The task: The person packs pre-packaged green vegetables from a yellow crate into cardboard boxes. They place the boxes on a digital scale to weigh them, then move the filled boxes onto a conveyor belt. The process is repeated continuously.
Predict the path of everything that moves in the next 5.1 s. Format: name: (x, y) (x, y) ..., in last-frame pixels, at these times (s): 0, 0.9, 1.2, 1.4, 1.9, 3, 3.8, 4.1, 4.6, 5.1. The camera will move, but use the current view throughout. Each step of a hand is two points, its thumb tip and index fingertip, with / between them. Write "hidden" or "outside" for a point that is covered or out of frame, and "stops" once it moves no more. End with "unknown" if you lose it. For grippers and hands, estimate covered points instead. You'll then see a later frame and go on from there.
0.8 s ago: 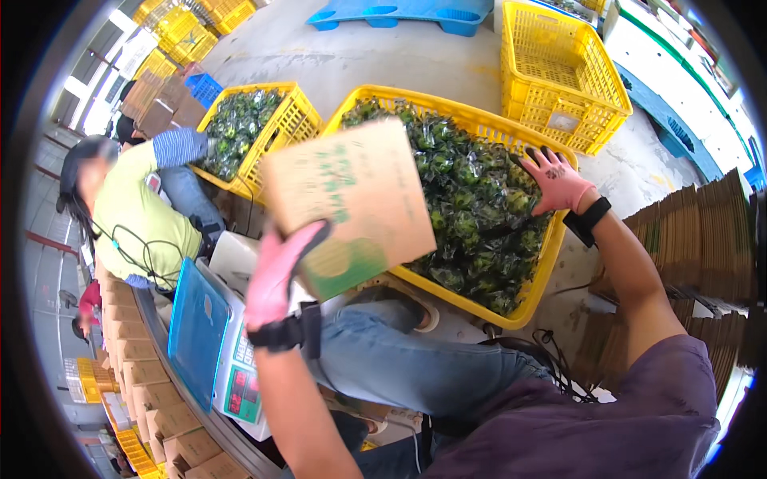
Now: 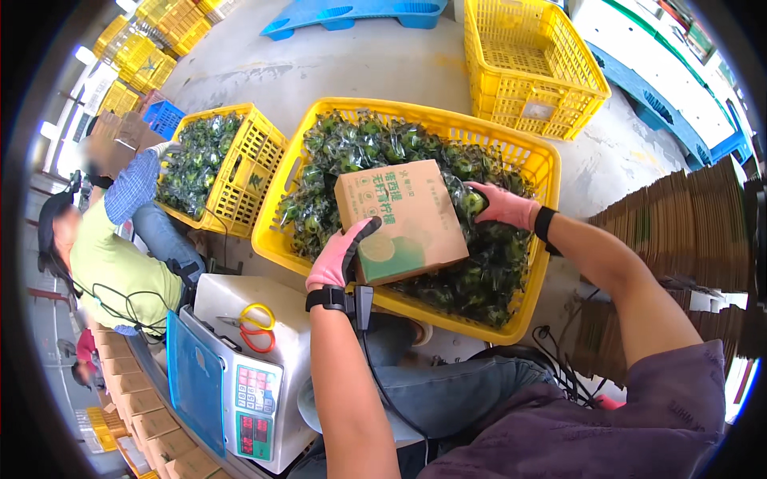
cardboard box with green print: (401, 222) (333, 213) (299, 217) (292, 233) (222, 264) (246, 271) (161, 419) (162, 400) (169, 396) (169, 396)
plastic-wrapped green lime: (471, 201) (334, 212) (298, 277) (277, 351) (272, 293) (304, 298) hidden hidden hidden hidden
left hand: (372, 217)/(380, 221) (282, 266)/(305, 236) (259, 280)/(279, 241) (260, 286)/(274, 250) (232, 316)/(241, 272) (222, 340)/(227, 298) (196, 476)/(171, 422) (184, 442)/(181, 432) (190, 474)/(190, 462) (181, 478)/(176, 468)
right hand: (478, 222)/(467, 183) (346, 229)/(307, 168) (335, 314)/(276, 242) (296, 380)/(243, 325) (380, 112)/(378, 82) (213, 329)/(190, 319) (163, 404)/(149, 378) (172, 382)/(155, 366) (143, 383)/(119, 363) (138, 365)/(122, 363)

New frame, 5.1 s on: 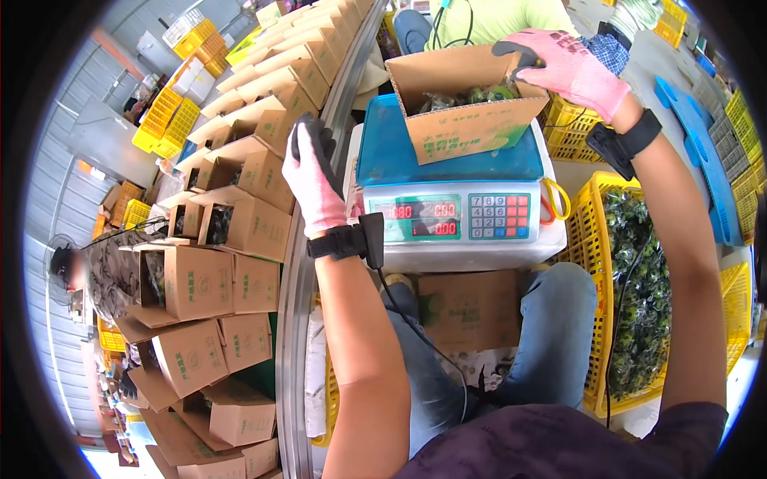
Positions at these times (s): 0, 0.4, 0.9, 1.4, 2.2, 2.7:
plastic-wrapped green lime: (490, 95) (480, 94) (591, 85) hidden hidden hidden
left hand: (311, 124)/(311, 115) (428, 125)/(412, 103) (390, 118)/(366, 89) (255, 143)/(260, 131) (276, 139)/(281, 124) (278, 148)/(280, 134)
right hand: (522, 72)/(504, 42) (499, 88)/(487, 84) (616, 90)/(608, 75) (668, 316)/(673, 312) (600, 253)/(610, 240) (625, 295)/(631, 281)

